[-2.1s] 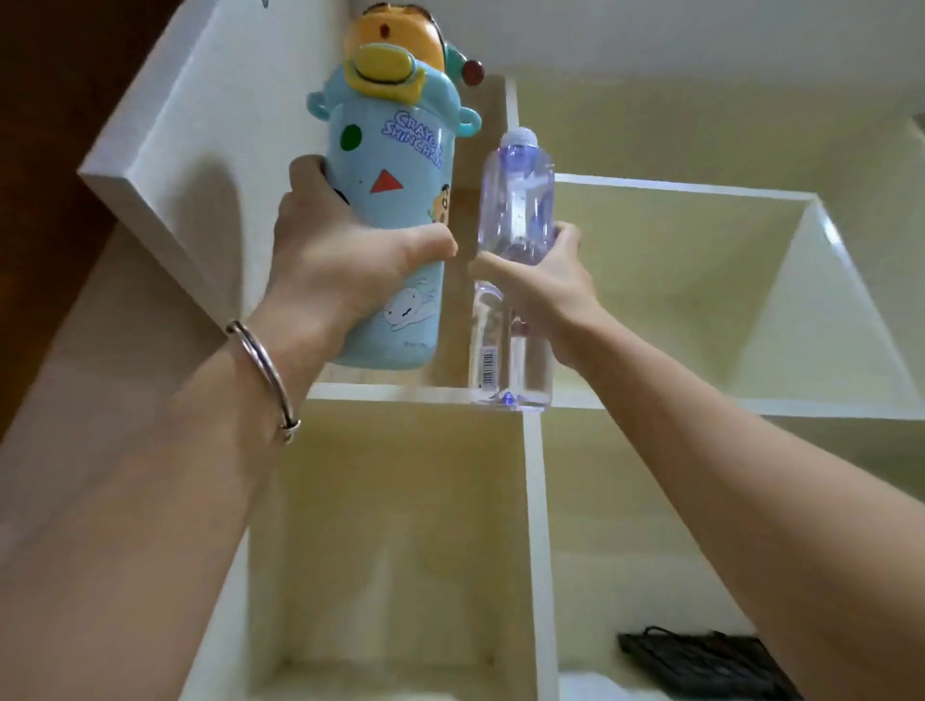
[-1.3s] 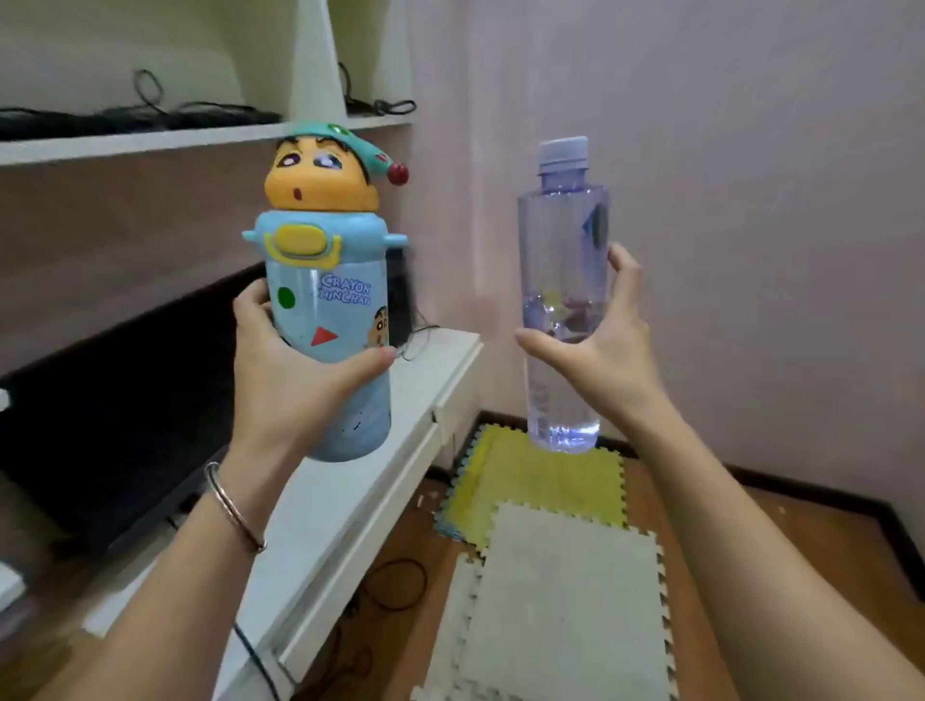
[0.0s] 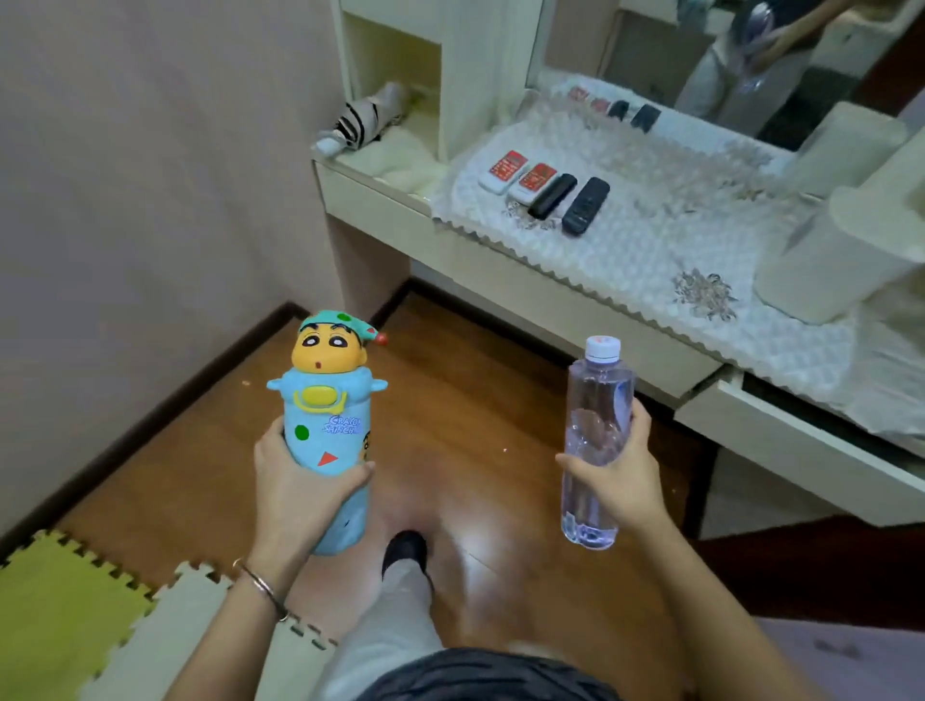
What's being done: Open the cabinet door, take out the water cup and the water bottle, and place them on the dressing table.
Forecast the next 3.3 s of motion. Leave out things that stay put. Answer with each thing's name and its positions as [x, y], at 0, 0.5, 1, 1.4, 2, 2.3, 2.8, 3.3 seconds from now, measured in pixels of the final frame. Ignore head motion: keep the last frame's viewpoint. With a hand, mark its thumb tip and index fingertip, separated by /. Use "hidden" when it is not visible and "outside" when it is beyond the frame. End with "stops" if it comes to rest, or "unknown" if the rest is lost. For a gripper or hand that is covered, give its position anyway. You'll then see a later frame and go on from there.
blue Crayon Shin-chan water cup: [328, 429] [457, 268] [615, 173] [668, 153] [655, 170] [649, 187] [655, 172] [653, 174]
clear plastic water bottle: [596, 445] [653, 353] [734, 227] [735, 189] [720, 195] [717, 208] [707, 201] [705, 199]
left hand: [378, 468]/[335, 434] [483, 301]/[459, 275] [630, 211]/[619, 172] [676, 184]/[658, 146] [666, 196]/[645, 165] [649, 208]/[648, 191] [664, 196]/[651, 175] [585, 223]/[586, 218]
right hand: [559, 456]/[615, 389] [612, 343]/[688, 316] [700, 219]/[759, 204] [702, 185]/[750, 169] [682, 203]/[729, 177] [678, 223]/[710, 204] [665, 213]/[705, 212] [680, 266]/[690, 264]

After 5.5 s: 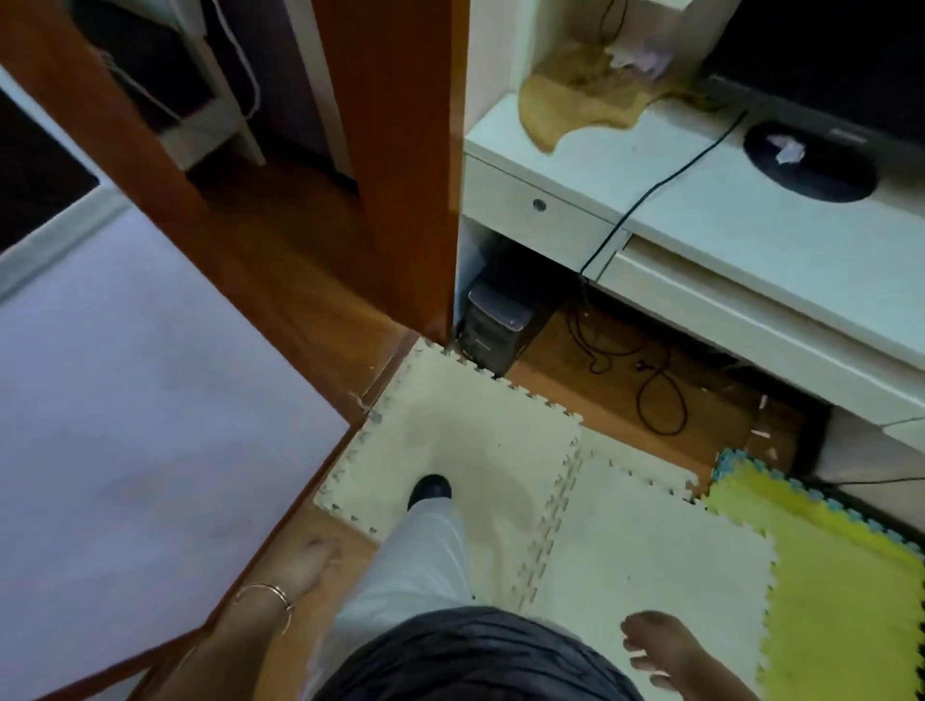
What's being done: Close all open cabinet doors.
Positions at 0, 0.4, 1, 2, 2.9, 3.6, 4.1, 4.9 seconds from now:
right hand: [626, 626]/[632, 636] [597, 423]/[590, 425] [622, 266]/[616, 272] unknown

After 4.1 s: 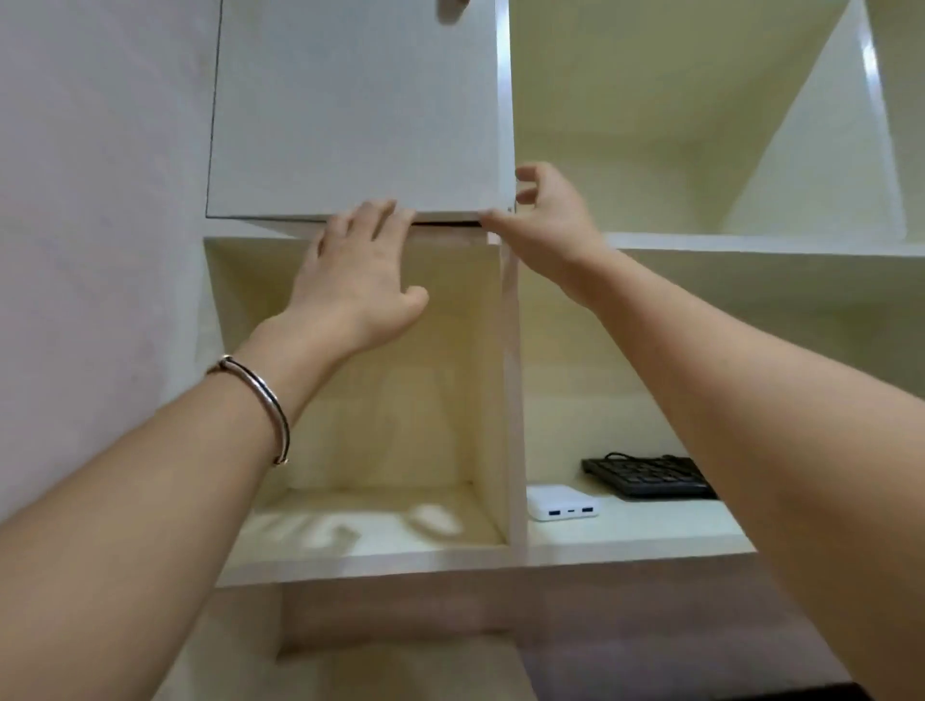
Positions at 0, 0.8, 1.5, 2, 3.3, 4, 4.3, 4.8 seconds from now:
white cabinet door with metal handle: [358, 72] hidden hidden hidden hidden hidden hidden outside

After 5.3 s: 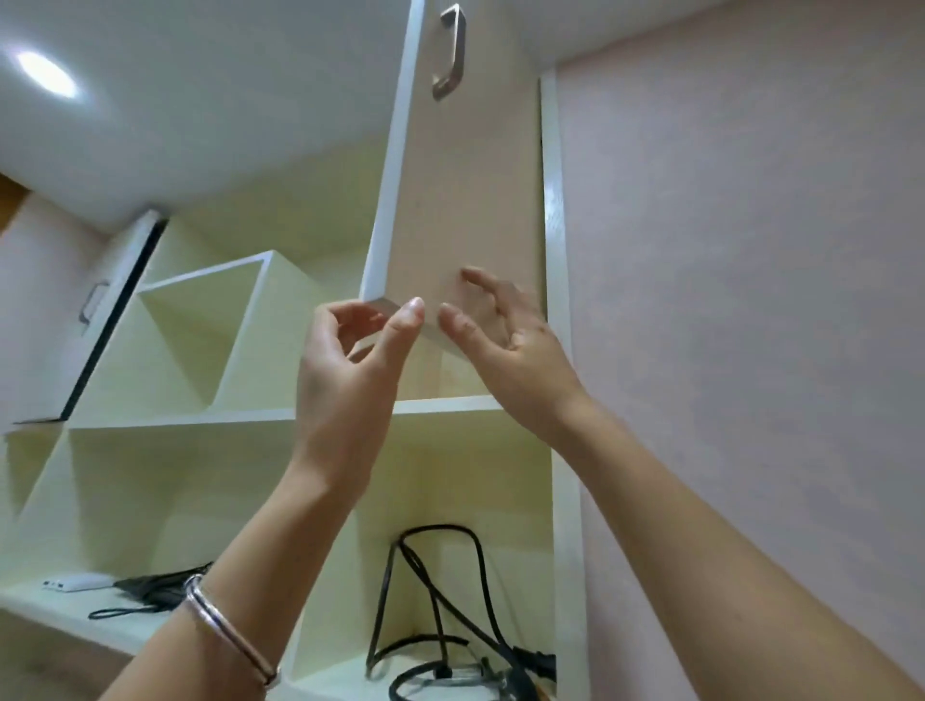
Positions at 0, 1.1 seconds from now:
white cabinet door with metal handle: [465, 162] [444, 268]
left hand: [435, 307]/[400, 299] [371, 382]/[344, 382]
right hand: [444, 301]/[457, 259] [408, 389]/[406, 370]

